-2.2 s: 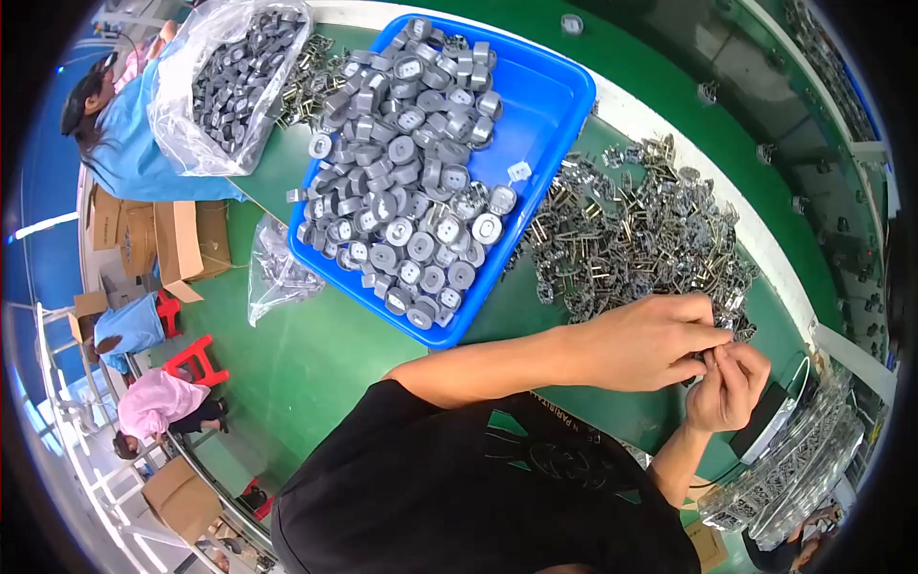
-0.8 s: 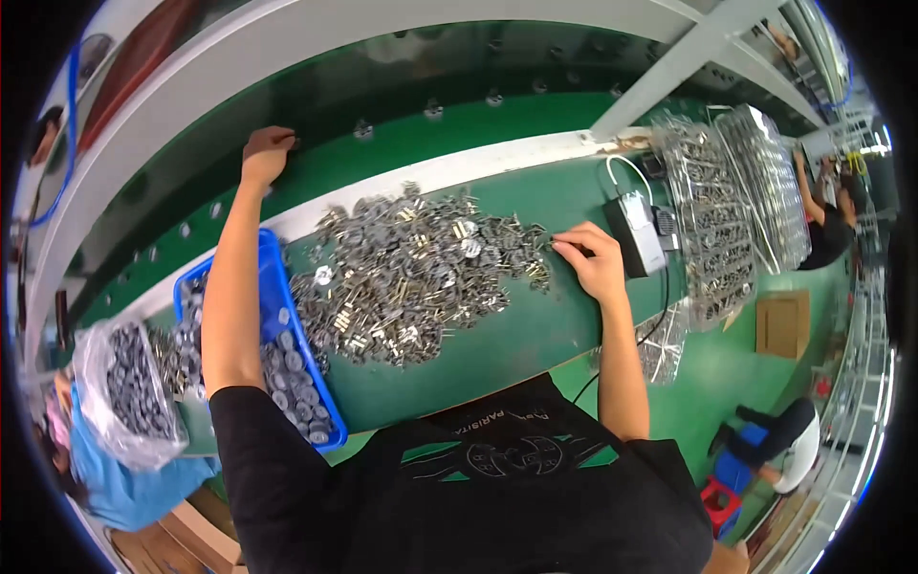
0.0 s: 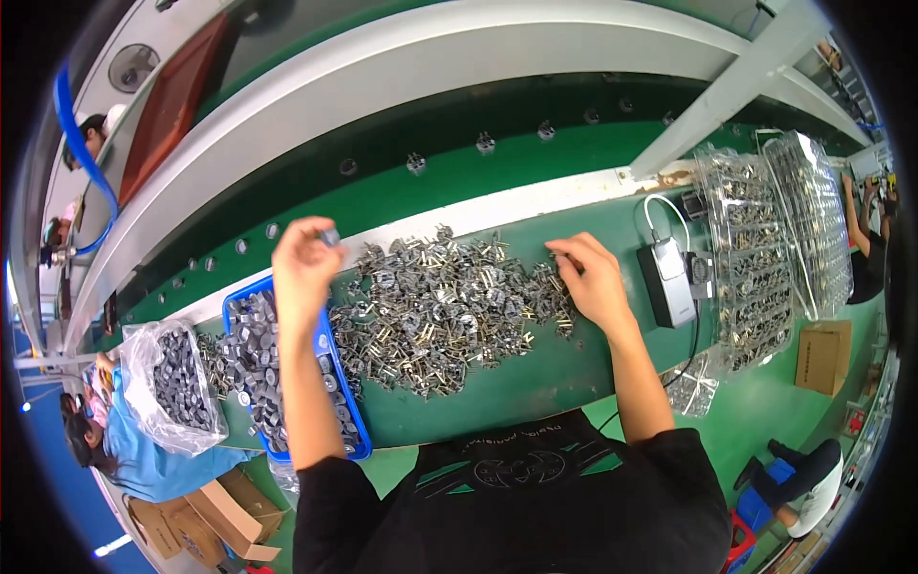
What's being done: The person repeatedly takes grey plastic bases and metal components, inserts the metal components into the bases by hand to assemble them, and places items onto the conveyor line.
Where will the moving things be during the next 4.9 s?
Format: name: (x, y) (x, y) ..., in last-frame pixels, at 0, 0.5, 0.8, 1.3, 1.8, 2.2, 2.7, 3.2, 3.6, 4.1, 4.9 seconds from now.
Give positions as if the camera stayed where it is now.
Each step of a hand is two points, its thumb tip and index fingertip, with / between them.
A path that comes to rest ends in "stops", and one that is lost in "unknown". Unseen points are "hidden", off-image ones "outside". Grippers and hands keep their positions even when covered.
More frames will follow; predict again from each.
grey plastic base: (328, 237) (422, 338) (433, 338) (472, 331) (382, 229) (381, 176) stops
grey plastic base: hidden hidden hidden hidden hidden hidden (345, 207) (444, 291) (464, 304) (475, 335) (330, 207)
metal pronged component: hidden (466, 335) (449, 343) (471, 332) (373, 229) (376, 175) (376, 175) (376, 175) (376, 175) (376, 175) hidden
metal pronged component: hidden hidden hidden hidden hidden hidden (574, 248) (526, 286) (477, 302) (475, 333) (330, 205)
left hand: (344, 249)/(333, 227) (463, 345)/(447, 313) (466, 351)/(456, 318) (480, 354)/(473, 315) (362, 234)/(361, 223) (325, 181)/(322, 173) (321, 229)/(311, 211) (463, 315)/(460, 276) (487, 323)/(478, 288) (496, 346)/(496, 307) (368, 189)/(365, 179)
right hand: (561, 263)/(549, 249) (493, 338)/(483, 323) (478, 347)/(469, 334) (482, 337)/(483, 326) (579, 274)/(572, 253) (584, 274)/(573, 254) (584, 261)/(575, 246) (536, 293)/(529, 279) (494, 315)/(494, 300) (499, 329)/(493, 318) (568, 268)/(567, 261)

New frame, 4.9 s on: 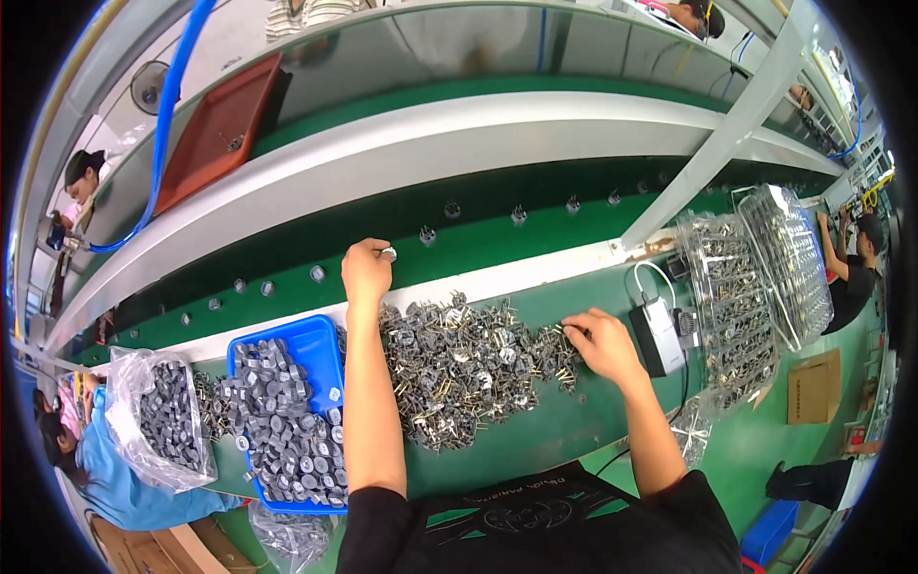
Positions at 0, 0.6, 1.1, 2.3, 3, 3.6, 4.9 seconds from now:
grey plastic base: (387, 254) (418, 239) stops
grey plastic base: (317, 273) (359, 270) (393, 269) (442, 340) (501, 238) stops
grey plastic base: hidden (287, 278) (287, 278) (287, 278) (343, 286) (399, 293) (494, 379)
metal pronged component: (387, 253) (418, 236) (418, 236) (418, 236) hidden hidden hidden
metal pronged component: hidden (586, 313) (595, 309) hidden (398, 255) stops
metal pronged component: hidden hidden hidden hidden hidden (525, 308) (484, 388)
left hand: (388, 252)/(384, 243) (346, 268)/(341, 245) (400, 282)/(390, 261) (438, 343)/(441, 321) (348, 256)/(341, 242) (398, 308)/(393, 279) (491, 400)/(495, 368)
right hand: (571, 331)/(569, 325) (592, 316)/(579, 306) (591, 312)/(590, 300) (534, 335)/(522, 318) (529, 314)/(516, 302) (541, 304)/(539, 298) (503, 386)/(500, 375)

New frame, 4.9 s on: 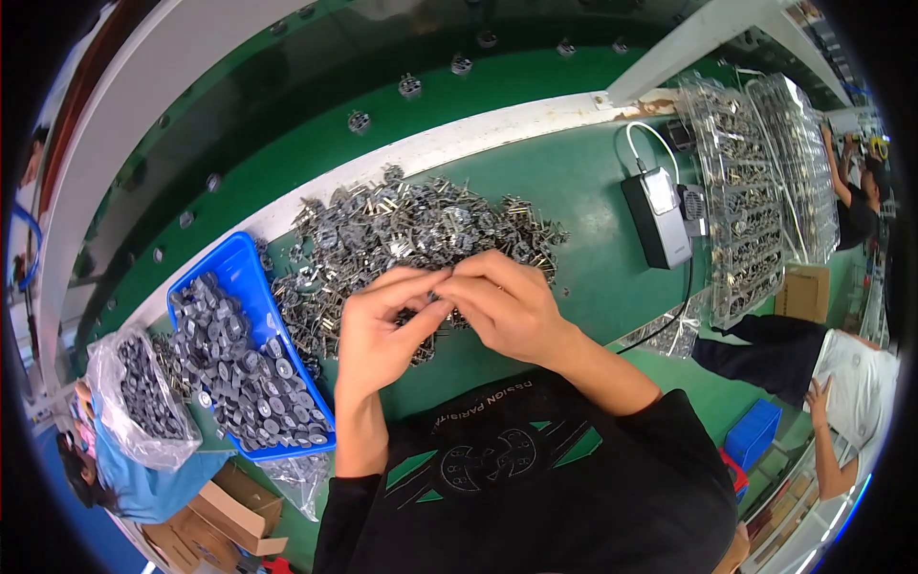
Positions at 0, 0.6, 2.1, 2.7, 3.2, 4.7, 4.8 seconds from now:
grey plastic base: (432, 296) (291, 157) (394, 105) stops
grey plastic base: (214, 182) (214, 182) (407, 286) (328, 192) (332, 123) stops
grey plastic base: hidden hidden (211, 199) (211, 199) hidden (405, 307) (405, 316)
metal pronged component: (433, 294) (292, 157) (328, 130) (328, 130) hidden hidden hidden
metal pronged component: hidden hidden (403, 279) (332, 186) (305, 127) stops
metal pronged component: hidden hidden hidden hidden (525, 199) (414, 298) (411, 309)
left hand: (441, 313)/(440, 270) (284, 154)/(282, 148) (429, 304)/(411, 262) (324, 204)/(315, 188) (248, 156)/(242, 150) (440, 291)/(392, 287) (443, 295)/(396, 290)
right hand: (452, 295)/(445, 283) (527, 215)/(521, 204) (437, 279)/(437, 265) (510, 207)/(499, 184) (533, 212)/(530, 197) (430, 300)/(429, 287) (427, 307)/(428, 296)

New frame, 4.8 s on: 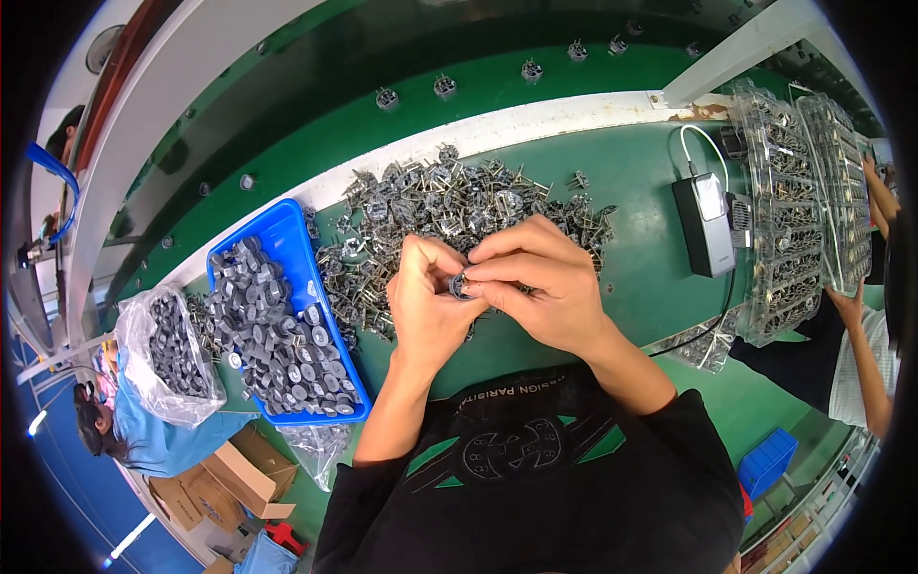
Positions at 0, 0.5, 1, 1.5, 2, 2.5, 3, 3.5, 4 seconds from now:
grey plastic base: (459, 286) (472, 242) (346, 127) (323, 136) stops
grey plastic base: hidden hidden hidden hidden (300, 312) (353, 277) (464, 262) (479, 282) (486, 275)
grey plastic base: hidden hidden hidden hidden (299, 325) (368, 303) (440, 280) (459, 294) (462, 286)
metal pronged component: (463, 281) (469, 244) (346, 125) (339, 125) (339, 125) (339, 125) hidden hidden hidden
metal pronged component: hidden hidden hidden hidden hidden (555, 185) (502, 234) (482, 279) (489, 272)
left hand: (492, 275)/(446, 265) (454, 261)/(447, 234) (345, 123)/(339, 121) (305, 301)/(297, 285) (315, 321)/(303, 298) (346, 266)/(358, 242) (479, 280)/(465, 236) (487, 296)/(479, 259) (490, 292)/(488, 254)
right hand: (476, 284)/(479, 273) (508, 261)/(487, 239) (584, 180)/(578, 168) (592, 178)/(587, 152) (562, 172)/(557, 157) (544, 207)/(537, 164) (531, 218)/(513, 199) (505, 277)/(494, 261) (510, 281)/(501, 270)

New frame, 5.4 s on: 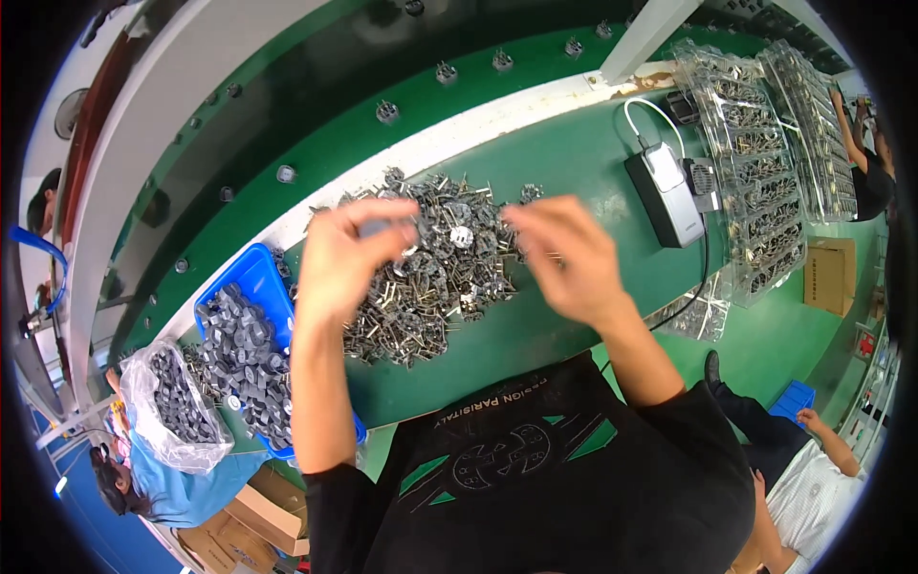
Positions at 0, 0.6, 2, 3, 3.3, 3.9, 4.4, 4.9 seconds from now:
grey plastic base: hidden (345, 123) (505, 39) stops
grey plastic base: (373, 230) hidden (442, 284) hidden hidden (400, 91) stops
grey plastic base: (285, 174) (285, 174) (285, 174) (285, 174) (339, 141) (437, 250) (431, 242) (377, 103)
metal pronged component: hidden (345, 122) (384, 90) (384, 90) (384, 90) hidden hidden hidden
metal pronged component: hidden hidden (446, 278) hidden hidden (320, 139) stops
metal pronged component: hidden hidden hidden (543, 175) (542, 180) (431, 249) (439, 235) (378, 99)
left hand: (410, 232)/(414, 208) (334, 123)/(329, 126) (455, 296)/(451, 250) (321, 147)/(324, 118) (340, 153)/(340, 127) (452, 270)/(444, 219) (433, 257)/(435, 219) (371, 104)/(369, 99)
right hand: (533, 236)/(517, 216) (578, 200)/(579, 196) (464, 275)/(458, 265) (541, 175)/(549, 170) (542, 178)/(550, 171) (456, 238)/(450, 229) (470, 238)/(453, 223) (556, 209)/(548, 198)

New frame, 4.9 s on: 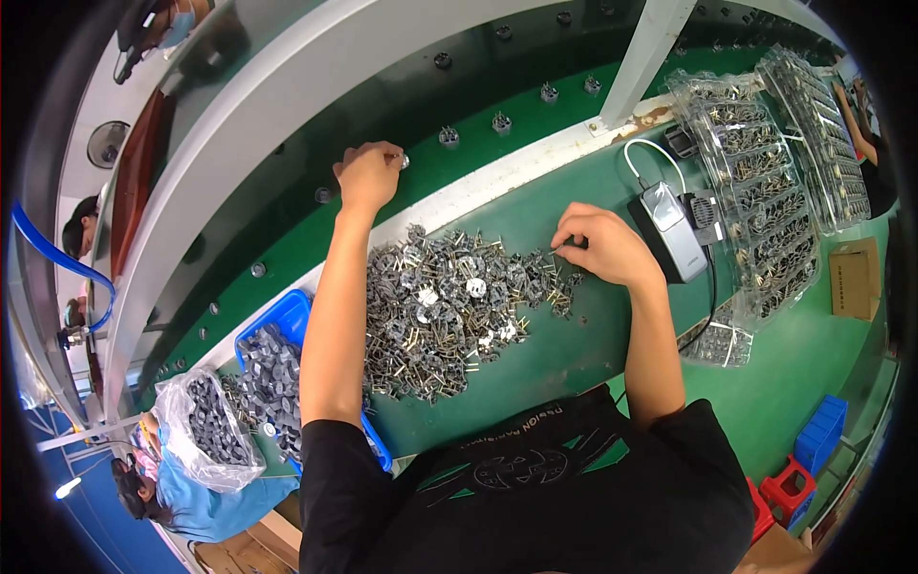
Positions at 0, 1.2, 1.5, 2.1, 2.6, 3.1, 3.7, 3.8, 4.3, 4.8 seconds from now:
grey plastic base: (402, 161) (455, 131) stops
grey plastic base: (258, 268) (413, 239) (464, 268) (433, 240) (347, 192) stops
grey plastic base: hidden (274, 253) (274, 253) (274, 253) (288, 247) (296, 244) (406, 264) (416, 260) (456, 273) (462, 272)
metal pronged component: (402, 159) (420, 148) (420, 148) (420, 148) hidden hidden hidden hidden hidden hidden
metal pronged component: hidden (515, 240) (468, 261) (433, 238) (347, 190) stops
left hand: (397, 160)/(395, 155) (420, 257)/(411, 218) (477, 285)/(465, 246) (425, 243)/(420, 224) (300, 203)/(300, 196) (304, 244)/(300, 228) (398, 267)/(413, 242) (409, 270)/(420, 238) (446, 284)/(453, 254) (449, 285)/(457, 258)
right hand: (566, 253)/(559, 244) (526, 245)/(525, 232) (491, 265)/(493, 254) (515, 241)/(500, 222) (505, 242)/(501, 230) (517, 233)/(498, 225) (482, 278)/(484, 267) (477, 287)/(481, 273) (472, 276)/(476, 263) (476, 280)/(480, 271)

